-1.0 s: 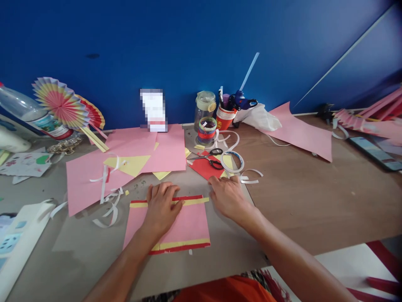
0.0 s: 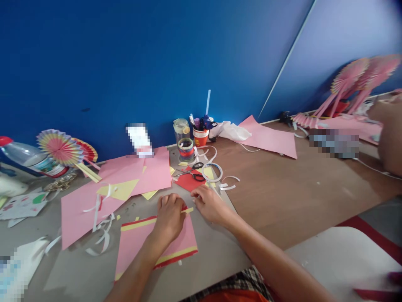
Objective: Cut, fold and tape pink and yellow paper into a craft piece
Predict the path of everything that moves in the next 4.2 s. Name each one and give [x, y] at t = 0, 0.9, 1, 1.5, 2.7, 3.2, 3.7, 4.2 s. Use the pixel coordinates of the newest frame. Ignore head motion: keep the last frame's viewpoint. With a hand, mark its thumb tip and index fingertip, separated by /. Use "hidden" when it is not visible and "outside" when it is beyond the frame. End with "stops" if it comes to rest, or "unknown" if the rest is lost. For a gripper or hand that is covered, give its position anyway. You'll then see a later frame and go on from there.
black-handled scissors: [191, 172] [188, 173] [189, 172] [192, 172] [206, 144] [197, 181] [201, 163] [194, 196]
thin white tape roll: [212, 172] [213, 175] [213, 175] [214, 176] hidden [185, 175] stops
left hand: [181, 211]/[184, 209] [178, 209]/[180, 212] [177, 206]/[179, 206] [176, 205]/[180, 200] [177, 206]/[182, 202] [175, 203]/[178, 198] [177, 202]/[178, 198] [171, 198]/[173, 194]
right hand: [198, 199]/[192, 199] [197, 174]/[192, 169] [198, 176]/[191, 169] [201, 171]/[195, 169] [207, 151]/[204, 147] [200, 190]/[195, 180] [199, 174]/[198, 166] [192, 204]/[190, 196]

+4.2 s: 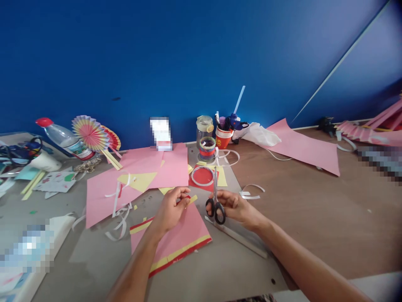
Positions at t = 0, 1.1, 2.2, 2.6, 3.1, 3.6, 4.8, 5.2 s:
pink paper sheet with red and yellow borders: [171, 237] [178, 234] [179, 237] [179, 238] [178, 236] [182, 240] [188, 205] [190, 199]
black-handled scissors: [215, 200] [207, 209] [207, 211] [207, 211] [217, 194] [207, 204] [191, 203] [191, 202]
left hand: [189, 198]/[190, 193] [189, 195]/[185, 185] [192, 194]/[185, 183] [190, 195]/[183, 182] [190, 195]/[186, 187] [194, 198]/[191, 188] [175, 185]/[175, 187] [182, 190]/[180, 190]
right hand: [214, 210]/[211, 199] [217, 220]/[204, 207] [213, 219]/[201, 212] [212, 216]/[200, 209] [219, 206]/[210, 196] [206, 211]/[201, 199] [199, 215]/[191, 207] [197, 218]/[191, 204]

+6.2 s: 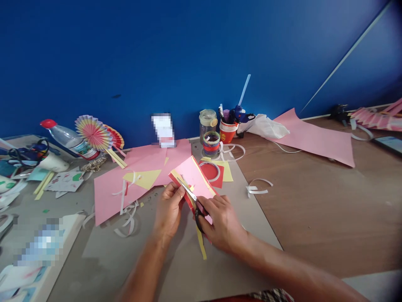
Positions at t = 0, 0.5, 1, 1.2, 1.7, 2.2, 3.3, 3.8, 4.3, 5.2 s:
pink paper sheet with red and yellow borders: [194, 188] [194, 188] [195, 188] [196, 189] [199, 186] [198, 187] [197, 195] [171, 211] [188, 221] [191, 214]
black-handled scissors: [195, 201] [196, 201] [198, 200] [197, 199] [197, 197] [199, 198] [225, 174] stops
left hand: [187, 185]/[186, 183] [187, 185]/[185, 182] [188, 185]/[185, 182] [189, 186]/[186, 184] [192, 189]/[192, 184] [191, 188]/[191, 183] [180, 183]/[179, 183] [173, 173]/[170, 182] [200, 188]/[196, 199] [183, 237]/[184, 219]
right hand: [203, 213]/[196, 206] [204, 212]/[196, 202] [206, 210]/[198, 202] [205, 214]/[198, 201] [205, 210]/[198, 201] [206, 206]/[198, 196] [229, 180]/[228, 178] [227, 182]/[224, 171] [213, 183]/[206, 181] [221, 186]/[210, 182]

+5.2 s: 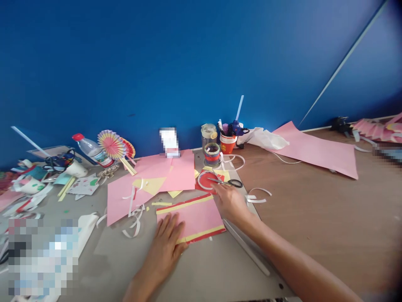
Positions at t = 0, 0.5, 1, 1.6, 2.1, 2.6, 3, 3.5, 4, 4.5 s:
pink paper sheet with red and yellow borders: [192, 219] [188, 223] [195, 230] [194, 235] [193, 235] [194, 236] [190, 244] [189, 246] [194, 236] [200, 237]
long white stick: [247, 248] [241, 220] [236, 199] [241, 195] stops
left hand: [184, 241]/[186, 224] [184, 245]/[184, 225] [185, 253]/[187, 233] [190, 265]/[194, 240] [193, 271]/[190, 234] [187, 276]/[185, 240] [167, 291]/[169, 252] [171, 251]/[171, 230] [176, 248]/[178, 238] [180, 260]/[180, 251]
right hand: [220, 193]/[210, 189] [231, 254]/[214, 236] [245, 206]/[233, 197] [204, 239]/[198, 220] [209, 251]/[202, 222] [219, 237]/[209, 222] [223, 255]/[209, 230] [222, 250]/[207, 228] [222, 227]/[213, 217] [228, 216]/[225, 214]

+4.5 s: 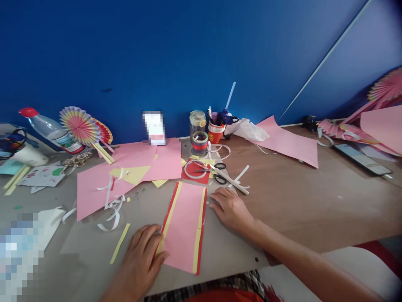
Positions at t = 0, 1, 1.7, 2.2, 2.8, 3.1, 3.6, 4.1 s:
left hand: [164, 250]/[164, 240] [171, 257]/[167, 241] [165, 280]/[171, 264] [162, 274]/[168, 276] [163, 272]/[169, 274] [164, 270]/[170, 271] [165, 268]/[168, 272] [166, 266]/[169, 273]
right hand: [213, 204]/[210, 201] [220, 215]/[212, 211] [209, 262]/[201, 261] [212, 258]/[207, 267] [213, 255]/[209, 267] [213, 256]/[210, 267] [212, 253]/[209, 262] [212, 253]/[206, 258]

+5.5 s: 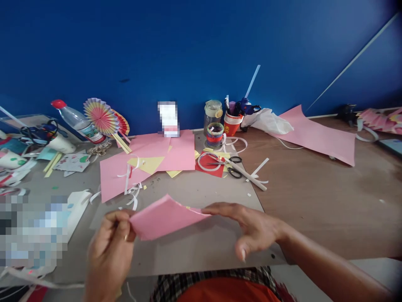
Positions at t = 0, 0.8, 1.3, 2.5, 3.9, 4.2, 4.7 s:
pink paper sheet with red and yellow borders: [166, 218] [200, 202] [199, 214] [199, 215] [198, 212] stops
left hand: [127, 221]/[128, 221] [186, 241]/[194, 231] [191, 252]/[199, 249] [182, 255]/[188, 259] [183, 247]/[188, 255] [186, 244]/[188, 255] [184, 247]/[189, 252]
right hand: [224, 251]/[202, 214] [210, 215]/[208, 202] [226, 248]/[221, 244] [225, 249]/[228, 261] [230, 245]/[223, 247] [229, 244]/[222, 244] [230, 246]/[225, 255]

